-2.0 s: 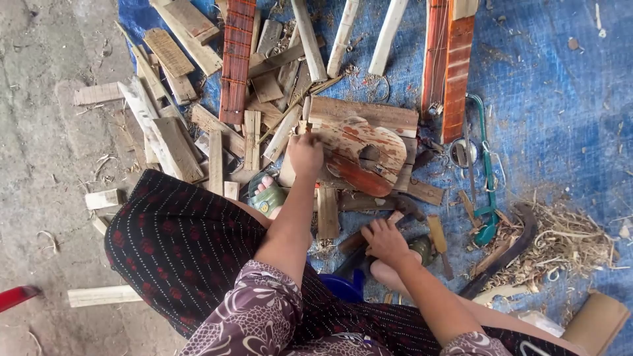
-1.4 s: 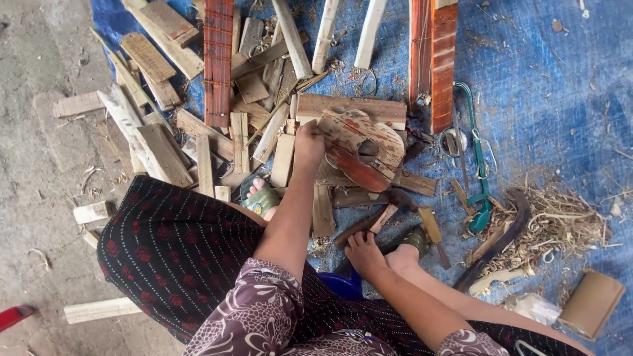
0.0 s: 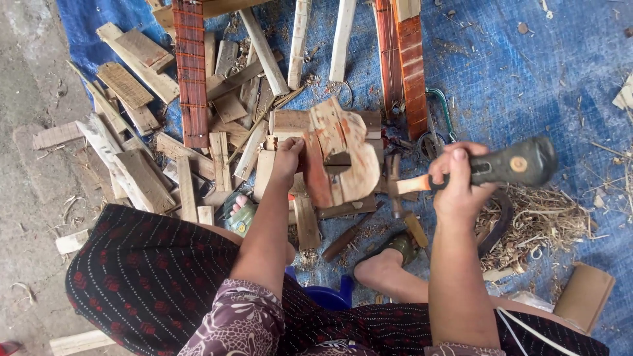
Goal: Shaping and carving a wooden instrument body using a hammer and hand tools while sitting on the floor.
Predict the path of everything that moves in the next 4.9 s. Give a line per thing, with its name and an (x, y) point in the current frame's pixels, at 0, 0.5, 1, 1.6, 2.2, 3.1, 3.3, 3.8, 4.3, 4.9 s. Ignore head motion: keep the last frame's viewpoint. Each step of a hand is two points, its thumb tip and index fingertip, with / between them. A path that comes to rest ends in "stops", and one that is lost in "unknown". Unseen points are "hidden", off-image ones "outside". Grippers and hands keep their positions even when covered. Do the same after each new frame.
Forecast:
wooden instrument body with sound hole: (338, 153) (338, 170) (337, 169) (341, 169) (340, 166) (335, 166) (334, 171) (334, 173) stops
claw hammer with black and orange handle: (440, 181) (412, 146) (382, 151) (366, 108) (368, 96) (361, 112) (362, 110) (367, 113) (373, 136) (438, 196)
left hand: (299, 140)/(301, 144) (314, 148)/(310, 151) (331, 177)/(334, 161) (335, 179)/(334, 159) (335, 178)/(334, 159) (331, 147)/(324, 137) (343, 120)/(331, 113) (346, 121)/(335, 116) (341, 119)/(329, 118) (352, 161)/(365, 156)
right hand: (458, 152)/(451, 148) (438, 95)/(424, 103) (398, 110)/(386, 124) (367, 48)/(367, 62) (376, 41)/(371, 57) (386, 68)/(376, 79) (389, 71)/(379, 80) (401, 96)/(393, 99) (415, 155)/(409, 149) (529, 227)/(490, 209)

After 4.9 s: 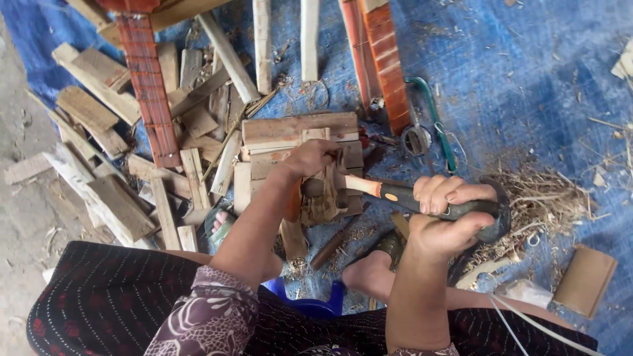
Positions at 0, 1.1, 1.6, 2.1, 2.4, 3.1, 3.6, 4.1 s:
wooden instrument body with sound hole: (316, 182) (316, 182) (327, 178) (329, 178) (327, 178) (329, 182) (331, 183) (324, 180)
claw hammer with black and orange handle: (404, 195) (498, 208) (433, 155) (359, 94) (348, 83) (341, 116) (367, 158) (467, 226)
left hand: (330, 157)/(343, 150) (402, 134)/(397, 130) (295, 157)/(279, 154) (328, 186)/(323, 169) (329, 187)/(323, 177) (322, 182)/(322, 176) (319, 179)/(320, 170) (350, 181)/(359, 176)
right hand: (497, 223)/(458, 204) (563, 203)/(530, 202) (512, 105)/(484, 121) (383, 1)/(373, 34) outside/(362, 14) (380, 59)/(363, 76) (443, 161)/(411, 151) (613, 258)/(552, 235)

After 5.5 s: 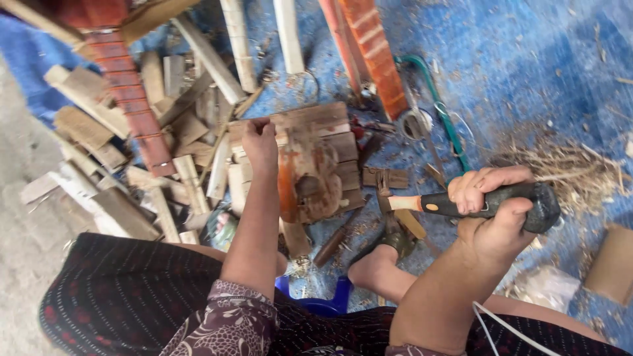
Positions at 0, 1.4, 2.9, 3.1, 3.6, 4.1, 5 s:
wooden instrument body with sound hole: (311, 178) (321, 178) (229, 168) (229, 168) (229, 168) (229, 168) (311, 190)
claw hammer with black and orange handle: (441, 205) (288, 104) hidden hidden (280, 152) (278, 135) (276, 111)
left hand: (269, 127)/(269, 123) (299, 179)/(284, 159) (311, 139)/(329, 104) (304, 139)/(319, 107) (310, 166)/(331, 144) (311, 90)/(341, 87) (290, 86)/(288, 88)
right hand: (524, 209)/(490, 190) outside/(279, 36) (261, 87)/(267, 79) (289, 108)/(290, 99) (273, 100)/(270, 83) (286, 116)/(274, 92) (319, 204)/(334, 173)

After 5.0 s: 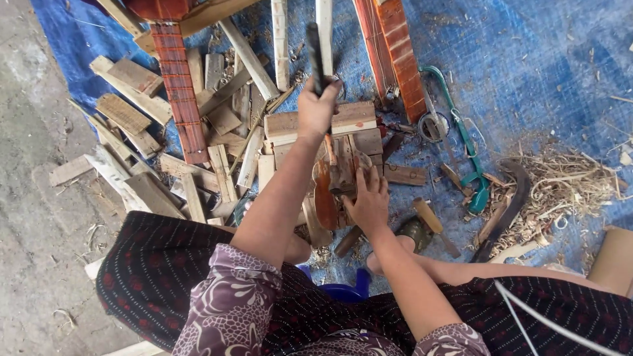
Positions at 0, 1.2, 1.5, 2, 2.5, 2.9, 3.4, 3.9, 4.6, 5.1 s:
wooden instrument body with sound hole: (341, 182) (330, 184) (330, 184) (342, 173) (337, 188) (335, 145) (316, 141) (320, 117) (326, 120) (315, 128)
claw hammer with black and orange handle: (322, 104) (366, 124) (365, 125) (328, 113) (303, 113) (287, 114) (298, 134) (253, 102) (254, 114) (278, 159)
left hand: (339, 82)/(336, 85) (379, 142)/(371, 117) (297, 140)/(293, 153) (313, 156)/(311, 170) (315, 179)/(318, 183) (297, 174)/(303, 183) (307, 118)/(298, 120) (307, 119)/(299, 113) (320, 118)/(306, 115) (317, 120)/(306, 114)
right hand: (343, 198)/(360, 170) (396, 72)/(406, 81) (421, 66)/(424, 73) (326, 68)/(325, 62) (274, 10)/(277, 55) (263, 71)/(264, 72) (310, 105)/(305, 108) (228, 86)/(233, 93) (240, 138)/(245, 124) (258, 176)/(261, 166)

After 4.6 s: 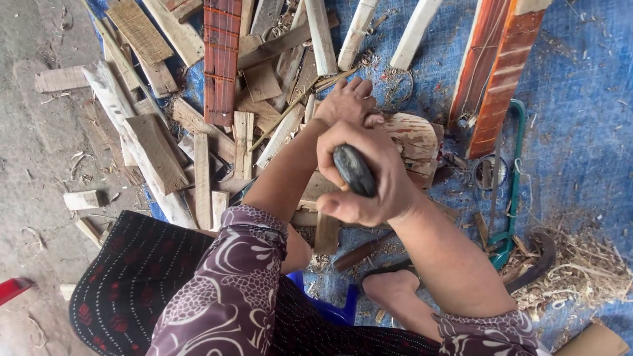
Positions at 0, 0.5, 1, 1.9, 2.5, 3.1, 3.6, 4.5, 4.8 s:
wooden instrument body with sound hole: (404, 148) (387, 155) (389, 160) (400, 160) (398, 158) (381, 149) (384, 148) (368, 147) (367, 144)
claw hammer with black and orange handle: (351, 170) (358, 237) (346, 249) (450, 203) (474, 232) (471, 204) (479, 191) (467, 235) (461, 238)
left hand: (382, 120)/(364, 107) (377, 121)/(367, 108) (377, 122)/(363, 111) (368, 150)/(352, 152) (357, 158)/(348, 164) (358, 168)/(347, 181) (364, 180)/(346, 183) (413, 146)/(415, 116) (413, 143)/(410, 115)
right hand: (323, 206)/(330, 175) (325, 252)/(331, 235) (314, 268)/(318, 247) (511, 127)/(508, 125) (573, 192)/(575, 191) (566, 148)/(572, 146) (586, 141)/(582, 140) (517, 205)/(522, 199) (505, 227)/(517, 218)

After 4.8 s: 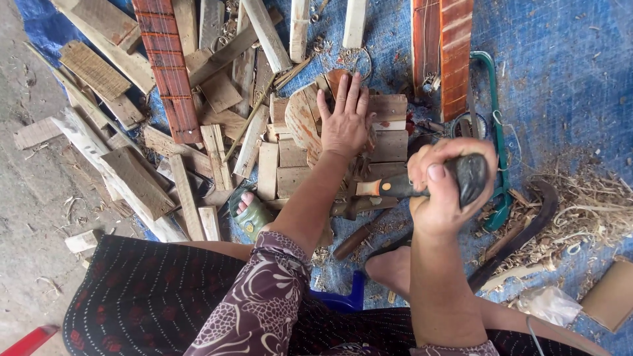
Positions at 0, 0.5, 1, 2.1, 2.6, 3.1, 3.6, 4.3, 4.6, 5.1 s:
wooden instrument body with sound hole: (322, 124) (318, 122) (320, 121) (339, 123) (339, 123) (339, 123) (337, 119) stops
claw hammer with black and orange handle: (401, 186) (385, 198) (351, 242) outside (530, 345) (503, 340) (436, 199) (436, 172) (438, 150) (419, 161)
left hand: (373, 113)/(364, 87) (360, 112)/(359, 84) (358, 109)/(357, 85) (405, 211)/(395, 211) (460, 121)/(452, 131) (297, 133)/(281, 136) (329, 148)/(303, 142) (330, 150)/(300, 140) (328, 150)/(302, 143) (331, 149)/(305, 144)
right hand: (436, 164)/(446, 153) (409, 202)/(430, 192) (321, 305)/(341, 305) outside outside outside (509, 149)/(504, 153) (510, 112)/(509, 112) (506, 83)/(508, 83) (461, 87)/(465, 87)

